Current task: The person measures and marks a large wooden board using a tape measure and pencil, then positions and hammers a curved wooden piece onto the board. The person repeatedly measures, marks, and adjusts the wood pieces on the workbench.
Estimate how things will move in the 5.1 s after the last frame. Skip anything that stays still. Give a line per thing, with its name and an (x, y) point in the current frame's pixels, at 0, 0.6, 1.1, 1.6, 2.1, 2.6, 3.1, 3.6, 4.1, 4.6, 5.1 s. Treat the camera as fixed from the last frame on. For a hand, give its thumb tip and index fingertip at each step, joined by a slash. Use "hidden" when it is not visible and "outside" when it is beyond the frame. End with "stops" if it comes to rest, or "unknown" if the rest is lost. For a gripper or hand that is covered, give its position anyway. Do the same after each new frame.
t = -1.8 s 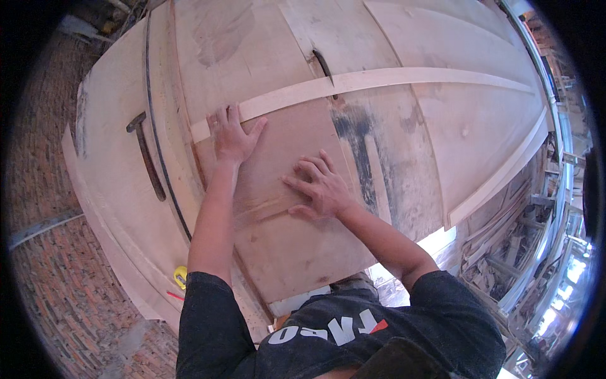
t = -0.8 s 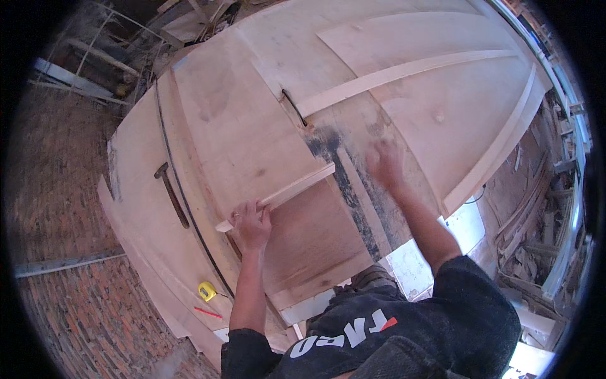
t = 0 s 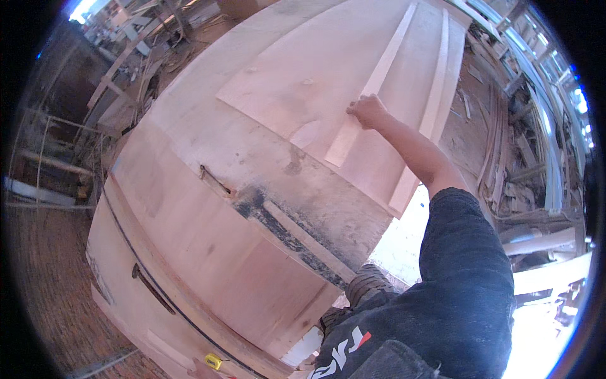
long pale plywood strip: (379, 76) (408, 106) (403, 107) (403, 107) (403, 107) (403, 107) (420, 112) (380, 162) (380, 162) (380, 162) (382, 116)
long pale plywood strip: (436, 95) (436, 95) (432, 107) (381, 194) (359, 228) (353, 190) (353, 181) (331, 227) (278, 186) (275, 181) (274, 181)
short plywood strip: (183, 359) (190, 360) (197, 361) stops
left hand: (193, 350)/(189, 359) (192, 333)/(182, 339) (204, 336)/(189, 339) (327, 308)/(295, 283) (289, 333)/(272, 324) (294, 327)/(276, 321) (292, 323)/(275, 313) (279, 340)/(261, 330) (234, 276)/(207, 270) (226, 259)/(203, 255) (223, 265)/(203, 260)
right hand: (360, 119)/(353, 115) (393, 157)/(384, 149) (407, 154)/(420, 144) (328, 280)/(324, 267) (386, 182)/(382, 176) (362, 165)/(359, 165) (385, 162)/(406, 149) (375, 137)/(355, 126) (349, 97)/(336, 93) (343, 111)/(332, 101) (375, 141)/(378, 124)

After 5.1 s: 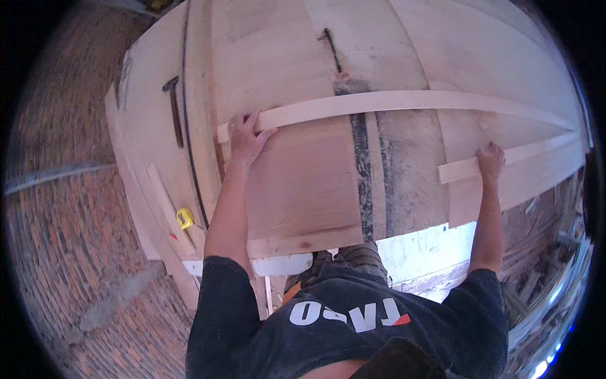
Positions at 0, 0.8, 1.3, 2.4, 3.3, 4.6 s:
long pale plywood strip: (524, 152) (536, 186) (516, 182) stops
long pale plywood strip: (402, 99) (426, 97) (388, 103) (393, 102) (388, 61) (488, 64)
reddish plywood saw sled: (301, 185) (301, 185) (297, 190) (284, 186) (274, 155) (291, 195)
left hand: (274, 130)/(257, 111) (273, 133)/(261, 114) (284, 133)/(266, 116) (282, 132)/(265, 117) (274, 91)/(258, 80) (281, 134)/(265, 119)
right hand: (478, 152)/(490, 144) (473, 196)/(488, 206) (336, 243)/(347, 203) (290, 224)/(291, 190) (279, 181)/(281, 144) (290, 219)/(288, 186)

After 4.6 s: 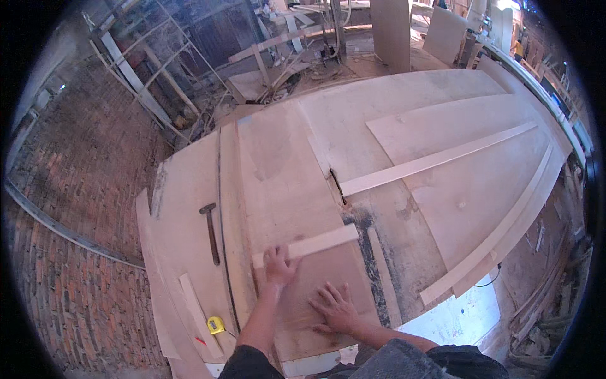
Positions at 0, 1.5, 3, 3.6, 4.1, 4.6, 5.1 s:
reddish plywood saw sled: (317, 298) (358, 292) stops
left hand: (300, 259)/(286, 247) (468, 375)/(466, 373) unknown
right hand: (314, 326)/(310, 299) outside outside outside unknown

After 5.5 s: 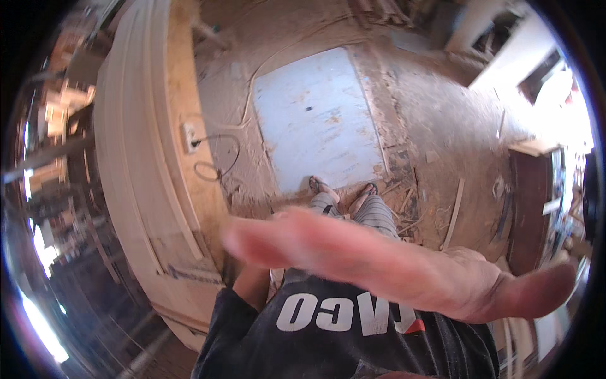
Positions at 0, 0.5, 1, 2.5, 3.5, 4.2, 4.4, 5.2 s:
long pale plywood strip: (163, 142) (163, 142) (163, 142) (163, 142) (146, 93) (141, 81) (145, 86) (145, 146)
long pale plywood strip: (125, 161) (125, 161) (125, 161) (115, 141) (126, 98) (128, 84) (131, 91) (143, 153)
left hand: (291, 215)/(285, 212) (260, 216)/(257, 217) (220, 166)/(225, 167) (250, 153)/(252, 171) (180, 118)/(161, 143) (168, 116)/(161, 125) (157, 109)/(146, 120) (308, 94)/(316, 102)
right hand: (529, 328)/(368, 298) (51, 286)/(59, 241) (218, 100)/(217, 94) (132, 114)/(122, 119) (164, 55)/(155, 62) (169, 40)/(163, 48) (170, 28)/(162, 37) (169, 120)/(167, 115)

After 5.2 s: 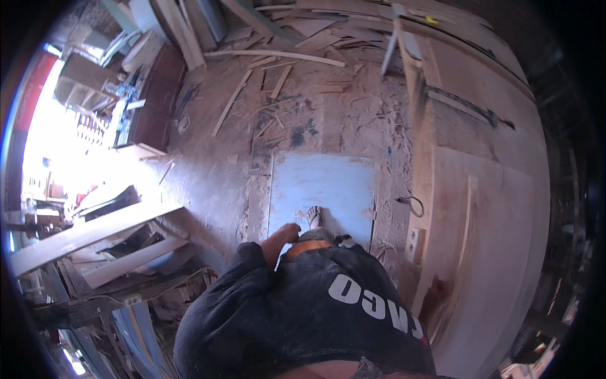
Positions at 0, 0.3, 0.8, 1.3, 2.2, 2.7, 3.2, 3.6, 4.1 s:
yellow tape measure: (432, 20) (432, 20) (432, 20) (432, 20) (432, 20) (432, 20) (428, 20) (432, 19) outside
red pencil: hidden hidden hidden outside outside (426, 9) hidden hidden hidden
left hand: (300, 238)/(298, 230) (271, 195)/(269, 196) (283, 186)/(281, 187) (279, 114)/(277, 115) (308, 49)/(306, 53) (303, 56)/(300, 59) (307, 50)/(305, 55) (306, 60)/(304, 65) (285, 55)/(284, 58)
right hand: (434, 279)/(434, 286) (409, 214)/(412, 227) (400, 128)/(406, 136) (350, 21)/(355, 24) (414, 19)/(420, 20) (440, 24)/(441, 27) (436, 45)/(445, 44) (442, 40)/(449, 44) (408, 28)/(409, 34)

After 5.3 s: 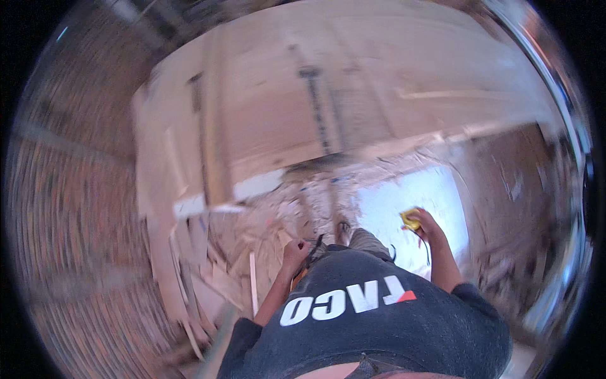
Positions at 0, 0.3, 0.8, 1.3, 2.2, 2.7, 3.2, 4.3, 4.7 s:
long pale plywood strip: hidden (467, 95) (467, 95) (467, 95) (467, 95) (467, 95) (467, 95) (536, 103) (540, 104)
long pale plywood strip: hidden (466, 92) (466, 92) (466, 92) (466, 92) (466, 92) (466, 92) (535, 101) (539, 102)
yellow tape measure: (412, 220) (412, 231) (446, 243) (522, 184) (546, 148) (556, 144) (561, 126) (558, 116) (558, 127)
red pencil: hidden (427, 247) (461, 257) (546, 183) (559, 194) (562, 196) hidden (554, 100) (553, 92)
left hand: (309, 242)/(305, 244) (333, 203)/(329, 204) (410, 189)/(406, 189) (489, 167)/(488, 188) (532, 149)/(531, 152) (545, 145)/(546, 149) (554, 128)/(555, 131) (548, 117)/(547, 118) (552, 130)/(552, 130)
right hand: (409, 217)/(408, 213) (403, 231)/(406, 228) (432, 241)/(434, 241) (496, 183)/(500, 184) (486, 246)/(483, 251) (550, 203)/(549, 207) (536, 198)/(536, 202) (539, 112)/(535, 104) (540, 104)/(536, 99)

